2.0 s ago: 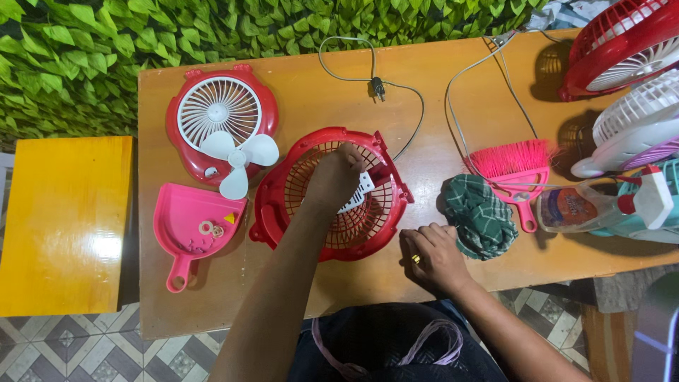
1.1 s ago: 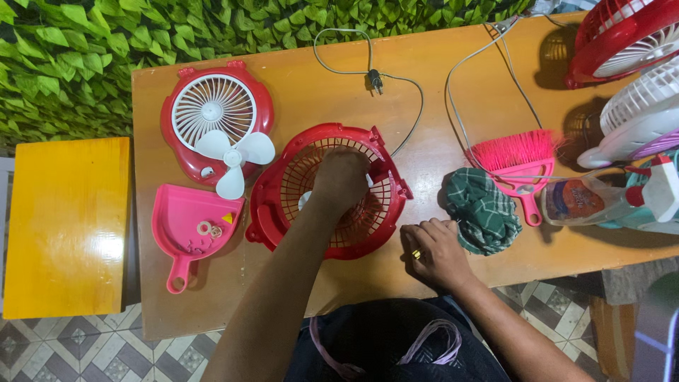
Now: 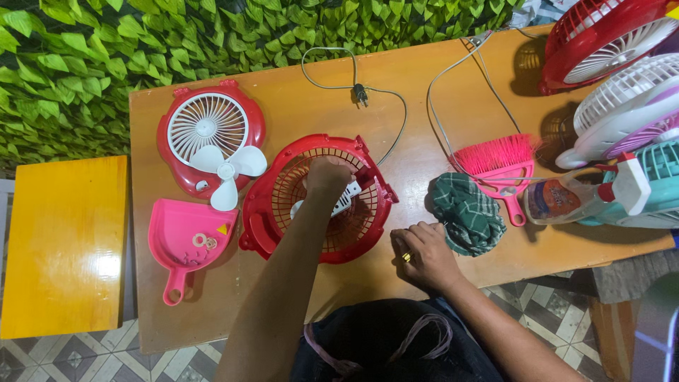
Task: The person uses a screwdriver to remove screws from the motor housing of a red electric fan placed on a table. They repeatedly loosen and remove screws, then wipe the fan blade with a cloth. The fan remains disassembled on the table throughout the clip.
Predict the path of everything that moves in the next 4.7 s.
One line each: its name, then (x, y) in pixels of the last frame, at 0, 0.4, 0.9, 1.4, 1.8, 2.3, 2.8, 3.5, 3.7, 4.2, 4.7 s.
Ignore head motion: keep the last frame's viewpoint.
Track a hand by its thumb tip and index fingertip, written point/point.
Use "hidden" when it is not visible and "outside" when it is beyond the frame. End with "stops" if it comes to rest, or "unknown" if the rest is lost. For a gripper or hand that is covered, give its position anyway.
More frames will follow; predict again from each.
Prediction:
yellow and black screwdriver: (405, 257) (406, 257) (407, 255) (406, 256) (406, 256) (431, 257) (425, 160) (373, 172) (371, 171) (366, 172) (357, 172)
left hand: (347, 171)/(353, 174) (347, 170)/(353, 173) (347, 167)/(351, 171) (346, 166)/(347, 169) (352, 171)/(349, 176) (348, 174)/(337, 168) (261, 241)/(260, 233) (272, 237)/(273, 231) (270, 237)/(272, 231) (272, 236)/(274, 231) (276, 233)/(277, 234)
right hand: (398, 243)/(394, 236) (399, 246)/(394, 236) (399, 244)/(394, 235) (399, 245)/(395, 235) (399, 246)/(396, 238) (417, 250)/(418, 236) (431, 162)/(430, 155) (370, 173)/(377, 165) (370, 174)/(374, 165) (365, 179)/(367, 168) (356, 171)/(358, 160)

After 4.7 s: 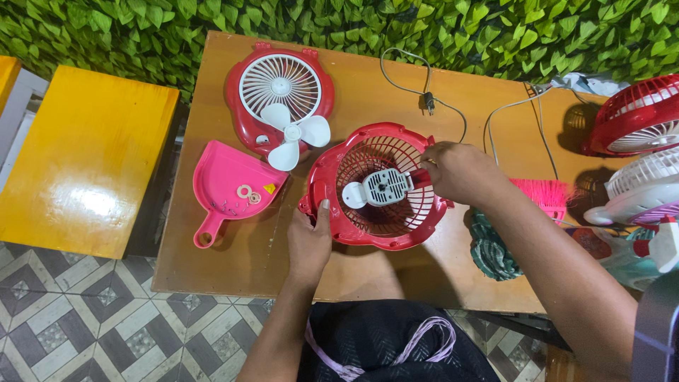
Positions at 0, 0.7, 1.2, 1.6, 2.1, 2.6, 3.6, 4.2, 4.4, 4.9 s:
yellow and black screwdriver: (422, 166) (414, 169) (413, 167) (413, 167) (415, 167) (415, 167) (420, 165) (486, 197) (467, 221) (462, 229)
left hand: (326, 203)/(320, 205) (324, 203)/(319, 205) (324, 202)/(320, 202) (324, 203)/(320, 204) (325, 203)/(319, 207) (324, 204)/(316, 204) (324, 203)/(315, 206) (270, 206)/(268, 200) (207, 218)/(203, 209) (223, 205)/(220, 204)
right hand: (424, 164)/(425, 155) (418, 169)/(418, 155) (422, 168)/(421, 154) (423, 170)/(428, 162) (424, 166)/(430, 155) (426, 164)/(426, 148) (422, 164)/(424, 152) (498, 211)/(496, 201) (468, 227)/(469, 220) (458, 226)/(461, 220)

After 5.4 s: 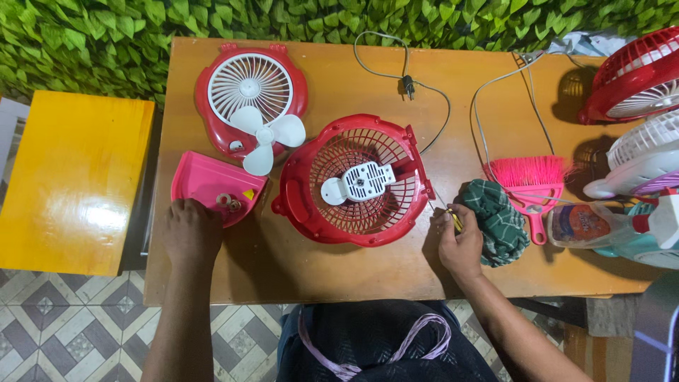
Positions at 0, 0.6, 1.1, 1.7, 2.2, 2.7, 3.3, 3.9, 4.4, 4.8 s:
yellow and black screwdriver: (450, 214) (464, 211) (296, 254) (427, 240) (519, 229) (414, 216) (412, 207) (403, 166) (390, 170) hidden
left hand: (213, 209)/(196, 211) (250, 258)/(240, 254) (304, 295)/(291, 286) (302, 280)/(302, 270) (371, 223)/(372, 216) (390, 202)/(394, 200) (377, 205)/(376, 203) (366, 207)/(349, 166) (350, 206)/(343, 171) (350, 206)/(343, 172)
right hand: (448, 215)/(450, 206) (462, 216)/(464, 221) (275, 274)/(279, 273) (542, 263)/(553, 264) (502, 226)/(515, 219) (402, 217)/(399, 205) (402, 208)/(403, 200) (398, 171)/(403, 172) (389, 173)/(398, 177) (391, 175)/(399, 180)

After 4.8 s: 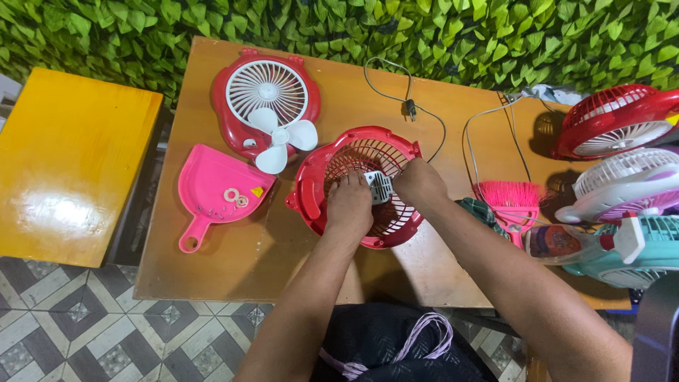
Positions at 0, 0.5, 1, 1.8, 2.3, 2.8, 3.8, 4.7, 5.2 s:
yellow and black screwdriver: hidden hidden hidden (401, 169) (437, 175) (436, 170) (423, 172) (420, 172) (407, 169)
right hand: (400, 181)/(406, 186) (399, 187)/(403, 184) (399, 185)/(408, 179) (407, 180)/(421, 177) (431, 174)/(437, 175) (431, 169)/(439, 167) (417, 177)/(420, 166) (418, 175)/(421, 166) (414, 167)/(420, 164)

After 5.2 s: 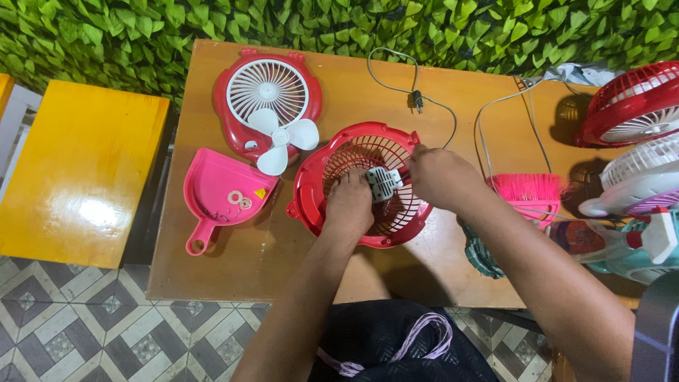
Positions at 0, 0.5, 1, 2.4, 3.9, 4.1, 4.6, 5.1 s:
yellow and black screwdriver: (406, 170) (406, 171) (407, 169) (403, 168) (480, 186) (479, 218) (451, 240) (450, 239)
left hand: (361, 206)/(359, 184) (360, 205)/(357, 178) (360, 205)/(357, 175) (359, 207)/(357, 181) (372, 207)/(356, 168) (379, 206)/(363, 170) (229, 232)/(226, 231) (230, 215)/(224, 216)
right hand: (413, 168)/(420, 164) (413, 171)/(420, 162) (411, 173)/(413, 164) (402, 172)/(406, 153) (476, 186)/(474, 168) (478, 227)/(473, 217) (452, 246)/(454, 240) (451, 246)/(455, 241)

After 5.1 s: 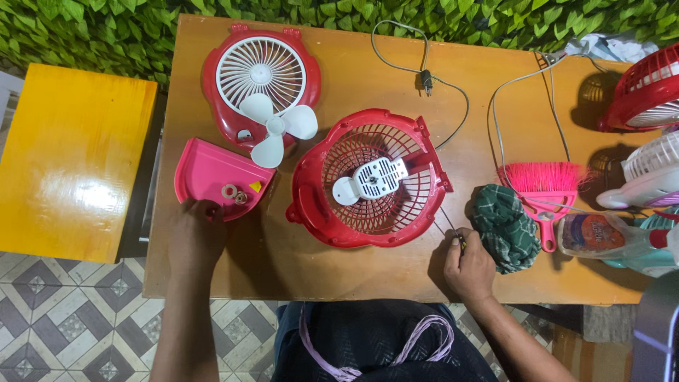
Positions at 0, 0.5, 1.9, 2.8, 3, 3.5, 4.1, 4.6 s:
yellow and black screwdriver: (455, 231) (458, 232) hidden (342, 207) (342, 205) (401, 178) (397, 201) hidden
left hand: (221, 209)/(216, 210) (238, 204)/(231, 206) (290, 241)/(294, 235) (327, 221)/(323, 242) (318, 223)/(320, 238) (281, 243)/(295, 240) (386, 203)/(384, 183) (292, 186)/(287, 190)
right hand: (456, 239)/(460, 234) (458, 240)/(461, 235) (360, 217)/(344, 182) (353, 209)/(342, 185) (354, 213)/(337, 182) (385, 187)/(382, 178) (396, 207)/(390, 203) (350, 203)/(354, 198)

